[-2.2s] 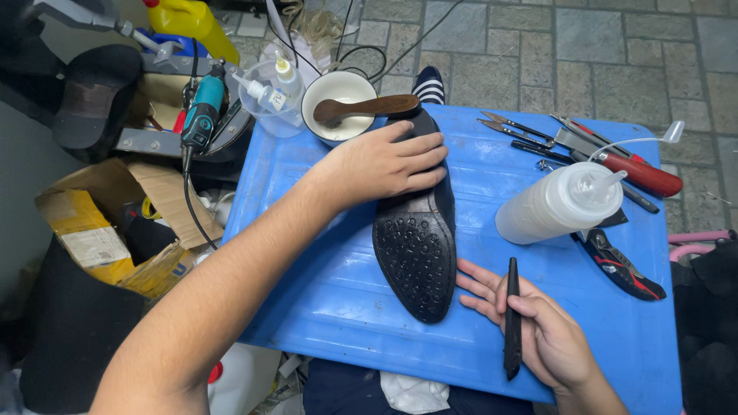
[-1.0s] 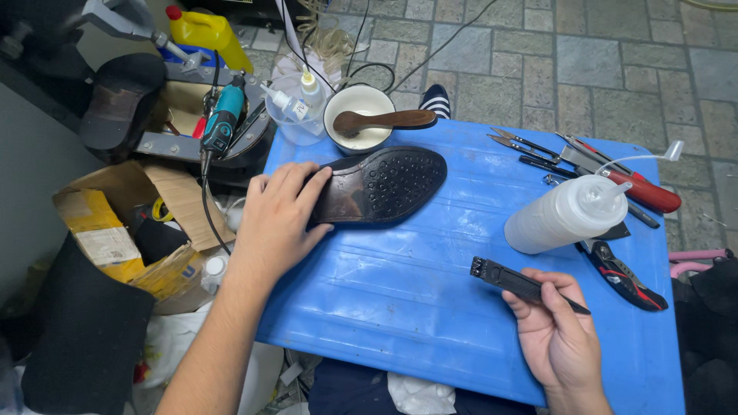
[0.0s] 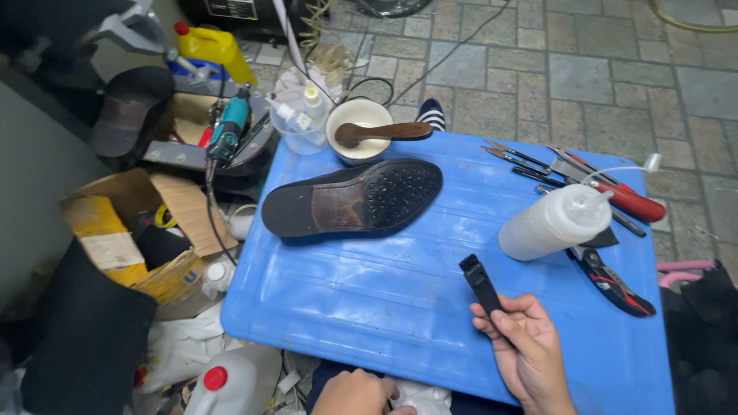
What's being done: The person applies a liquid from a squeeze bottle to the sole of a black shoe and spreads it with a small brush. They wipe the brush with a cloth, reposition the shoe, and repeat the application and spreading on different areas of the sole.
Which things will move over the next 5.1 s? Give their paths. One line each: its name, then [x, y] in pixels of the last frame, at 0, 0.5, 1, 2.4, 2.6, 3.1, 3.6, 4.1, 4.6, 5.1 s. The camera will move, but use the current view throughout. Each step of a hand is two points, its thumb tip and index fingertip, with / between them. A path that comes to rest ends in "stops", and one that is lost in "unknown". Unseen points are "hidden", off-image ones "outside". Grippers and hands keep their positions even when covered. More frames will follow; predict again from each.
small black brush: [489, 300] [489, 298] [496, 347] [477, 333] [475, 339] [489, 355] [472, 333] [474, 342] outside [570, 389]
white cloth: [420, 398] [431, 399] [418, 364] [432, 377] [431, 380] [432, 391] [430, 373] [428, 391] [470, 394] [501, 375]
left hand: [414, 407]/[390, 397] [418, 408]/[413, 408] [386, 297]/[403, 311] [441, 340]/[421, 340] [437, 345]/[428, 348] [448, 363]/[427, 355] [425, 317]/[433, 307] [437, 346]/[430, 341] [432, 370]/[431, 354] [459, 381]/[466, 340]
right hand: [500, 317]/[502, 305] [510, 314]/[510, 300] [509, 356]/[502, 333] [478, 336]/[472, 326] [475, 342]/[466, 336] [500, 364]/[493, 342] [474, 339]/[467, 327] [480, 349]/[472, 331] outside/[721, 413] [577, 391]/[575, 392]

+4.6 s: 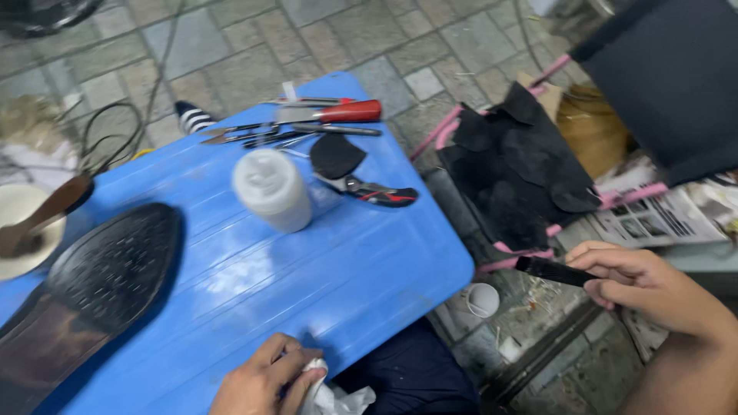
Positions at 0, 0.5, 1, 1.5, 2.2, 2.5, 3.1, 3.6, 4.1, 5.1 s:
small black brush: [565, 274] [490, 289] [482, 311] [484, 314] [512, 310] [536, 320] [380, 275] [347, 283] [330, 307] [335, 307]
white cloth: [332, 395] [363, 352] [356, 349] [352, 347] [351, 355] [335, 369] [326, 365] [315, 362] [313, 368] [305, 355]
left hand: [322, 370]/[321, 353] [365, 356]/[362, 313] [357, 359]/[363, 327] [353, 356]/[358, 325] [343, 351]/[354, 325] [322, 340]/[329, 321] [282, 320]/[287, 312] [286, 320]/[289, 297] [297, 325]/[293, 316] [269, 314]/[244, 300]
right hand: [589, 285]/[569, 270] [494, 288]/[494, 289] [493, 307]/[491, 309] [494, 311]/[492, 313] [516, 307]/[521, 305] [558, 307]/[568, 315] [421, 256]/[409, 255] [373, 274]/[365, 268] [337, 315]/[333, 300] [334, 315]/[338, 319]

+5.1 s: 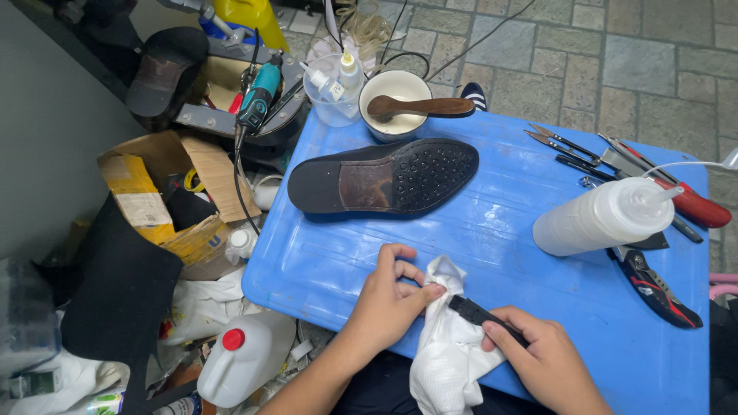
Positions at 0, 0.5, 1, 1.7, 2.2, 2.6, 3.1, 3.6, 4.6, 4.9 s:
small black brush: [489, 322] [501, 325] [511, 331] [484, 323] [481, 346] [474, 332] [471, 303] [540, 296] [571, 302] [591, 309]
white cloth: [447, 346] [452, 346] [449, 345] [454, 345] [462, 366] [451, 350] [452, 349] [452, 384] stops
left hand: [436, 289]/[414, 262] [426, 331]/[426, 310] [425, 301]/[427, 301] [446, 326]/[452, 298] [447, 341]/[447, 334] [430, 301]/[427, 304] [450, 320]/[443, 307] [442, 406]/[445, 400] [407, 401]/[418, 379] [338, 230]/[329, 148]
right hand: [488, 329]/[484, 333] [501, 333]/[491, 327] [510, 339]/[500, 331] [475, 328]/[466, 320] [478, 349]/[471, 350] [477, 337]/[463, 332] [482, 307]/[465, 309] [543, 297]/[528, 294] [538, 308]/[550, 313] [575, 292]/[557, 313]

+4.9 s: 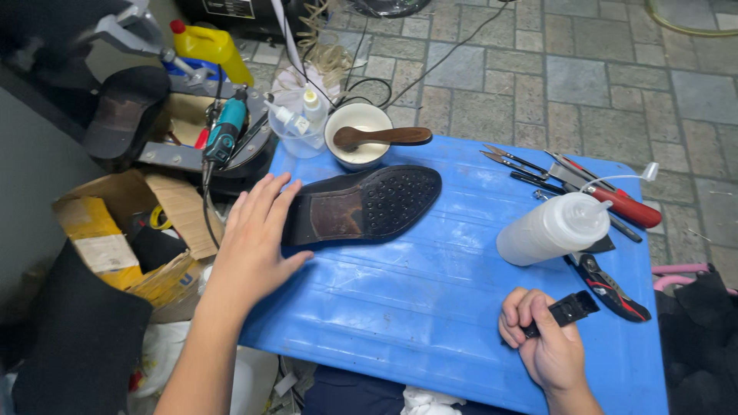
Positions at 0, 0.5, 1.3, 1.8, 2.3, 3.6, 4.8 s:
black leather shoe: [351, 209] [391, 234] [434, 273] [415, 227] [384, 216] [378, 216] [406, 209]
small black brush: [558, 315] [485, 316] [498, 295] [488, 247] [530, 295] [428, 321] [527, 275]
left hand: [315, 254]/[301, 175] [375, 304]/[341, 248] [413, 340]/[390, 288] [388, 200]/[391, 175] [354, 182]/[361, 169] [350, 183]/[350, 168] [393, 208]/[347, 159]
right hand: [542, 299]/[528, 320] [475, 295]/[447, 278] [471, 285]/[476, 247] [461, 238]/[458, 199] [556, 271]/[526, 262] [401, 318]/[409, 276] [604, 241]/[514, 216]

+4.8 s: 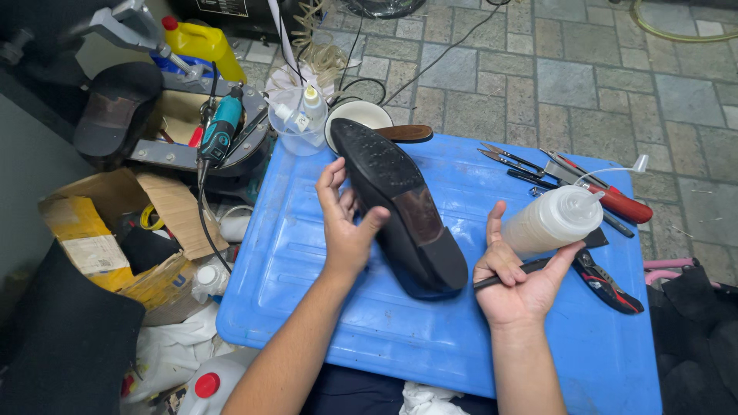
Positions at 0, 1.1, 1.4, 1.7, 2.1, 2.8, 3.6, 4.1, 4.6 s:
black leather shoe: [399, 210] [411, 219] [430, 237] [423, 240] [431, 237] [428, 239] [426, 247] [421, 253] [421, 252]
small black brush: [517, 272] [503, 308] [483, 267] [481, 257] [486, 257] [481, 260] [484, 271] [464, 265] [453, 262]
left hand: [386, 210]/[339, 161] [379, 228]/[402, 192] [378, 253]/[403, 204] [372, 216]/[385, 206] [354, 197]/[363, 206] [356, 176]/[382, 145] [428, 265]/[413, 193] [418, 268]/[411, 201] [418, 268]/[409, 201]
right hand: [589, 237]/[503, 214] [480, 283]/[465, 252] [442, 268]/[440, 248] [442, 264]/[437, 236] [450, 263]/[443, 237] [448, 262]/[438, 242] [444, 271]/[462, 236] [432, 273]/[442, 213] [420, 274]/[432, 214]

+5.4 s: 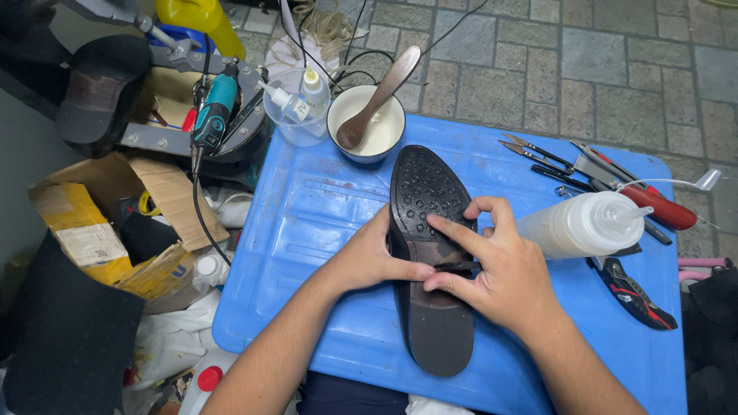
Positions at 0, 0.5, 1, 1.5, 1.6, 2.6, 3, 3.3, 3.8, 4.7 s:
black leather shoe: [432, 261] [435, 260] [427, 252] [416, 229] [410, 224] [389, 207] stops
small black brush: [461, 266] [475, 278] [547, 302] [530, 280] [524, 289] [573, 310] [571, 308] [577, 304] [588, 316] [558, 325]
translucent white squeeze bottle: [581, 226] [581, 226] [581, 226] [568, 243] [567, 247] [546, 272] [539, 270] [542, 266] [553, 275] [511, 286]
left hand: [429, 276]/[420, 203] [432, 274]/[381, 175] [424, 264]/[378, 169] [413, 256]/[348, 153] [409, 251]/[340, 151] [389, 220]/[333, 153] stops
right hand: [424, 288]/[437, 220] [445, 293]/[462, 231] [623, 259]/[519, 234] [611, 237]/[561, 212] [619, 244]/[565, 218] [527, 280]/[593, 225] [526, 279]/[572, 225] [529, 273]/[548, 231] [542, 283]/[563, 245] [509, 293]/[538, 250]

